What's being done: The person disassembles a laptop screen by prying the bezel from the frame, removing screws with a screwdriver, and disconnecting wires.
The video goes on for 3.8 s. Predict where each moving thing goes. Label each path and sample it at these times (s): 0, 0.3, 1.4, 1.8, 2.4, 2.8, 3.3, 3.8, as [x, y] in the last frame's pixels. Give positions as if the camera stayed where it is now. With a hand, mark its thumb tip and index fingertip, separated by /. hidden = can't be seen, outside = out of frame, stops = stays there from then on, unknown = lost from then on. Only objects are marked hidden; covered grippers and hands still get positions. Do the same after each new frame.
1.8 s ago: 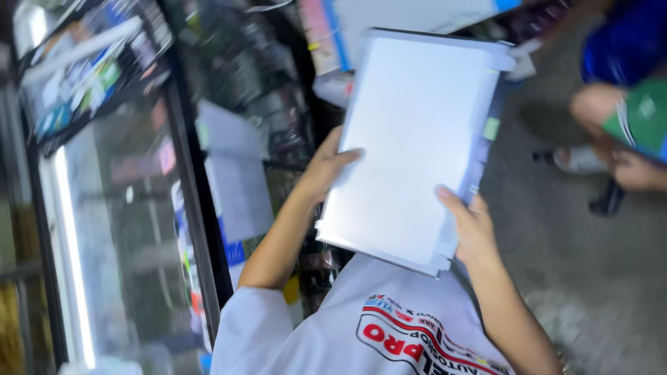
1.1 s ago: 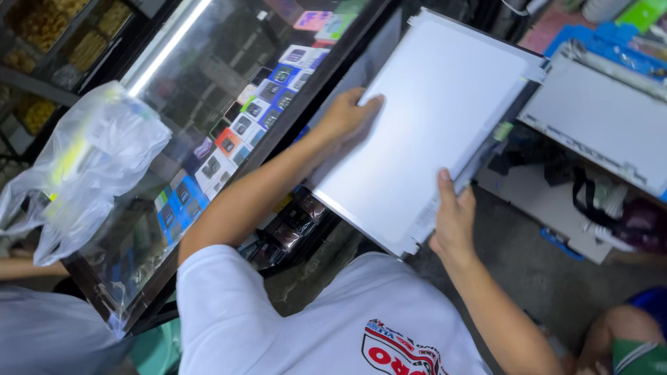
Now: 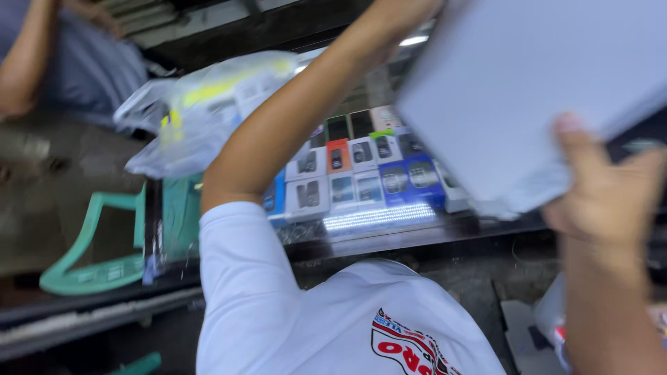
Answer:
laptop LCD panel: [542, 94] [491, 88] [398, 130] [403, 129] [364, 78] stops
white plastic bag with items: [208, 115] [208, 115] [208, 115] [208, 115] [161, 161] [176, 152] [139, 176] [166, 125]
left hand: outside outside/[444, 16] [291, 95]/[302, 110] [299, 105]/[292, 107] [212, 175]/[186, 109] [169, 192]/[136, 170] [84, 180]/[91, 171] [78, 112]/[77, 92]
right hand: [558, 126]/[573, 97] [538, 164]/[520, 121] [439, 185]/[399, 148] [447, 186]/[405, 141] [460, 162]/[439, 127] [544, 204]/[562, 192] [477, 269]/[482, 264] [463, 259]/[468, 244]

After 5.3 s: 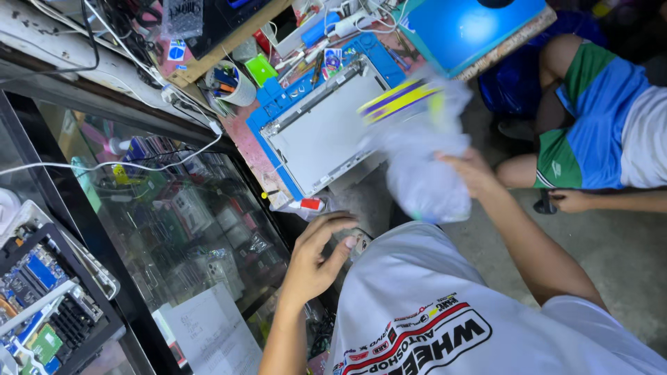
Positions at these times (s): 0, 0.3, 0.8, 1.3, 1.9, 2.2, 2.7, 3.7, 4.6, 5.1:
white plastic bag with items: [419, 146] [555, 45] [486, 27] [499, 25] stops
silver laptop lid with hinges and cables: [325, 130] [325, 130] [325, 130] [361, 136] [377, 136] [379, 143] [372, 155] [364, 158] stops
left hand: [354, 244]/[356, 224] [407, 197]/[405, 185] [433, 176]/[425, 172] [310, 168]/[299, 163] [285, 156]/[282, 153] [286, 162]/[286, 157] stops
right hand: [439, 160]/[434, 151] [537, 54]/[546, 43] [514, 10]/outside unknown

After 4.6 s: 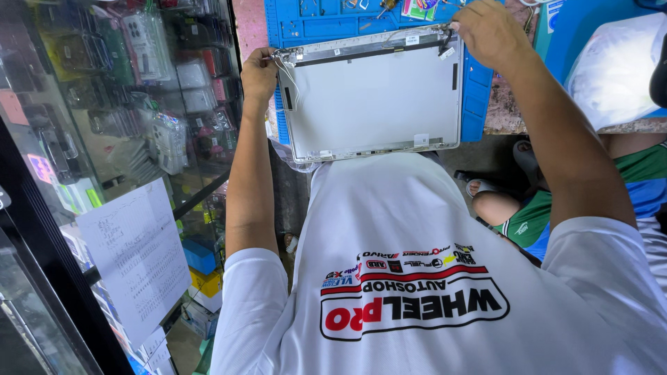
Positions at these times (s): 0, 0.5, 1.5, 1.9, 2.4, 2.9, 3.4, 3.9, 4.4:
silver laptop lid with hinges and cables: [370, 96] [370, 91] [390, 83] [381, 86] [381, 86] [374, 88] [377, 88] [378, 89] [356, 95]
blue precision screwdriver: hidden hidden hidden [521, 31] [531, 30] [465, 21] [466, 20] [461, 25] hidden
left hand: [275, 61]/[276, 54] [277, 59]/[272, 48] [436, 33]/[443, 18] [445, 54]/[446, 40] [450, 72]/[461, 41] [444, 77]/[456, 44] [444, 76]/[458, 43] [445, 77]/[461, 46] [413, 32]/[412, 19]
right hand: [459, 27]/[462, 25] [463, 27]/[475, 16] [514, 47]/[532, 29] [515, 46]/[528, 30] [531, 20]/[547, 18] [468, 20]/[475, 17] [470, 21]/[476, 19] [466, 24]/[475, 24] [421, 24]/[433, 10]

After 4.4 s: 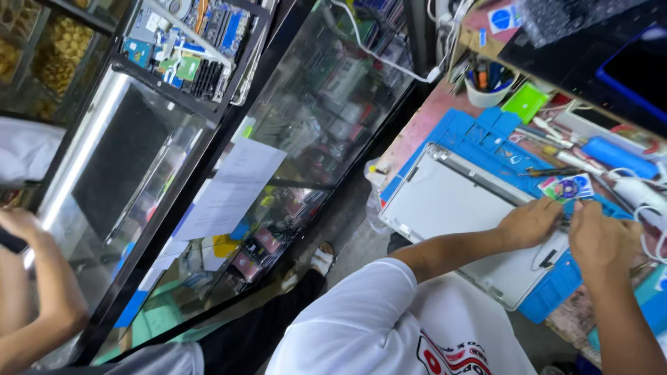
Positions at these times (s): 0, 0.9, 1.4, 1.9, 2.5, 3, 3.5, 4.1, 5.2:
silver laptop lid with hinges and cables: [474, 224] [498, 244] [487, 230] [510, 238] [508, 240] [499, 235] [498, 233] [509, 231] [516, 231]
blue precision screwdriver: hidden hidden hidden [634, 315] outside [604, 242] [604, 240] outside outside
left hand: [553, 216]/[558, 208] [598, 249]/[605, 240] [583, 230]/[585, 224] [549, 196]/[548, 192] [481, 160]/[483, 157] [538, 242]/[554, 225] [537, 241]/[553, 224] [608, 234]/[615, 228] [612, 244]/[602, 236]
right hand: [569, 214]/[585, 212] [609, 251]/[617, 243] [643, 268]/[644, 270] [649, 317]/[654, 319] [666, 288]/outside [611, 241]/[616, 241] [612, 243]/[618, 241] [578, 265]/[605, 264] [591, 269]/[608, 252]

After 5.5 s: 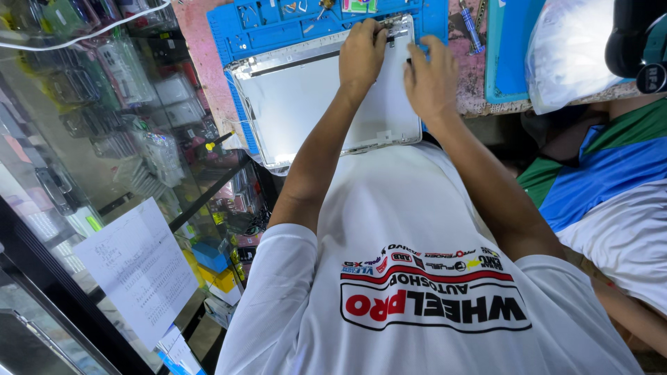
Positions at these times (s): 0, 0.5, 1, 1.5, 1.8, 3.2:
left hand: [386, 31]/[378, 33] [390, 39]/[384, 35] [256, 69]/[245, 47] [229, 68]/[231, 62] [225, 72]/[229, 65] [228, 100]/[230, 89]
right hand: [405, 70]/[409, 49] [424, 67]/[430, 48] [423, 69]/[427, 51] [426, 71]/[430, 55] [410, 75]/[417, 57] [388, 17]/[381, 5]

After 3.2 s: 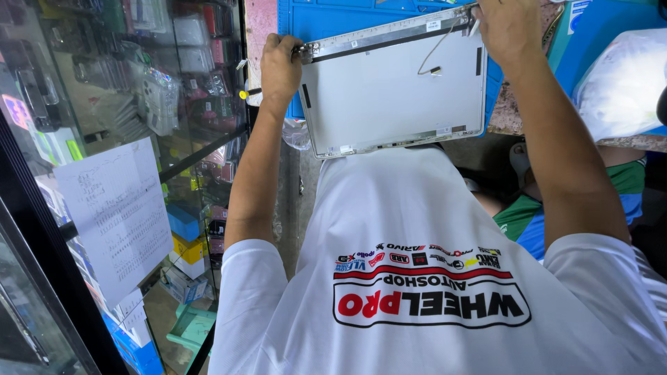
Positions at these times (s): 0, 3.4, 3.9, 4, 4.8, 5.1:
silver laptop lid with hinges and cables: [394, 83] [402, 68] [402, 68] [403, 68] [399, 73] [399, 82]
blue precision screwdriver: [549, 46] [549, 46] [549, 46] [549, 46] [547, 36] [546, 31]
left hand: [292, 54]/[299, 43] [298, 67]/[296, 75] [298, 61]/[293, 66] [297, 61]/[290, 59] [304, 61]/[296, 40] [287, 53]/[282, 33]

